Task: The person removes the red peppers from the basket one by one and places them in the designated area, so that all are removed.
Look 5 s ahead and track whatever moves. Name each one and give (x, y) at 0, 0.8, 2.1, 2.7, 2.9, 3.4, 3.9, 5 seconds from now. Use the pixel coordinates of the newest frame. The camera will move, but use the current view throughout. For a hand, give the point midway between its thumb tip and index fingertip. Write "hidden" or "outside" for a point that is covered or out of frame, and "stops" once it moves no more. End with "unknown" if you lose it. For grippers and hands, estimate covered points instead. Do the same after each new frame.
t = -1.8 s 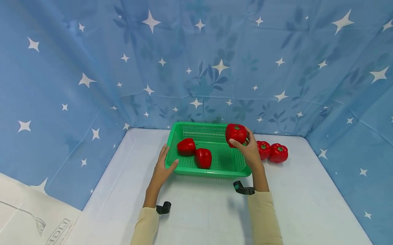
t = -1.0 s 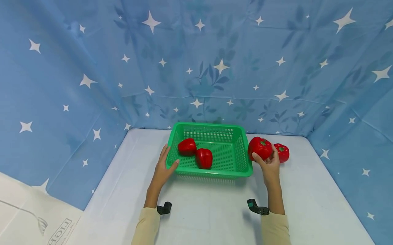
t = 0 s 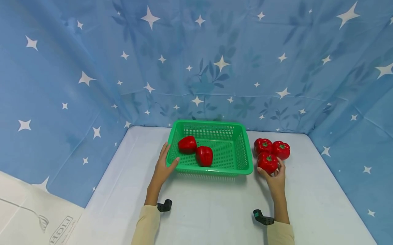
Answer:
right hand: (272, 162) (270, 163) (271, 163) (271, 162) (271, 163) (272, 163) (276, 162) (263, 139)

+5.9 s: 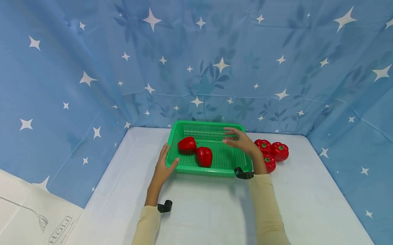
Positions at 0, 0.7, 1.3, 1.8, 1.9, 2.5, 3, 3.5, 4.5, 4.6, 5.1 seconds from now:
red bell pepper: (204, 157) (204, 157) (204, 157) (204, 157) (204, 157) (204, 157) (204, 157) (205, 155) (208, 148) (208, 147) (215, 137)
right hand: (227, 135) (211, 145) (205, 150) (204, 152) (204, 152) (205, 152) (207, 152) (208, 149) (210, 144) (210, 142) (217, 133)

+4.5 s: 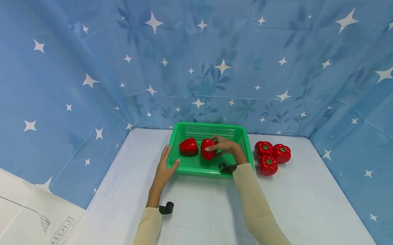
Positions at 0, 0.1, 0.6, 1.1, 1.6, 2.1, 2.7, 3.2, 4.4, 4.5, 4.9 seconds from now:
red bell pepper: (209, 149) (210, 148) (216, 139) (227, 134) (239, 134) (269, 139) (294, 157) (292, 170) (287, 168) stops
right hand: (211, 145) (212, 144) (218, 134) (230, 130) (242, 130) (274, 135) (299, 154) (297, 168) (293, 169) stops

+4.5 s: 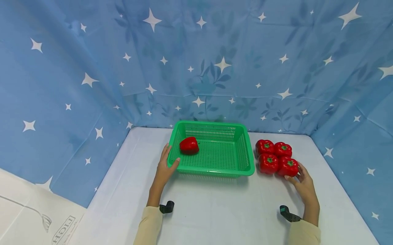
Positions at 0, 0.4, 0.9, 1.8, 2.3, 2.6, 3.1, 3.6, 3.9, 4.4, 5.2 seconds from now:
right hand: (295, 169) (295, 169) (298, 168) (301, 148) (273, 136) (248, 132) (225, 131) (204, 133) (198, 136) (193, 142) (194, 141)

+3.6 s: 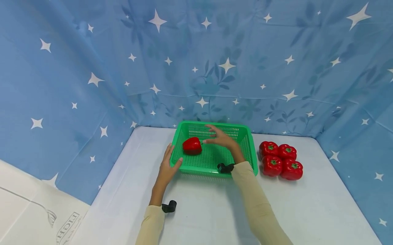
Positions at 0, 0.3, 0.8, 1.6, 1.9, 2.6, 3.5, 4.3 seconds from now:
red bell pepper: (192, 146) (192, 146) (192, 145) (193, 144) (195, 142) (201, 135) (215, 131) (239, 135)
right hand: (207, 133) (201, 137) (196, 142) (197, 141) (200, 138) (204, 130) (219, 128) (239, 133)

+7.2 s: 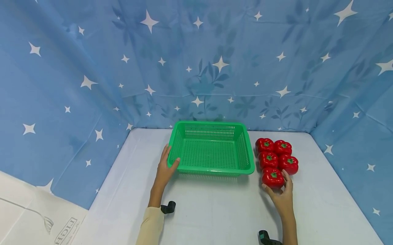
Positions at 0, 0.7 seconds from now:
right hand: (277, 178) (280, 161)

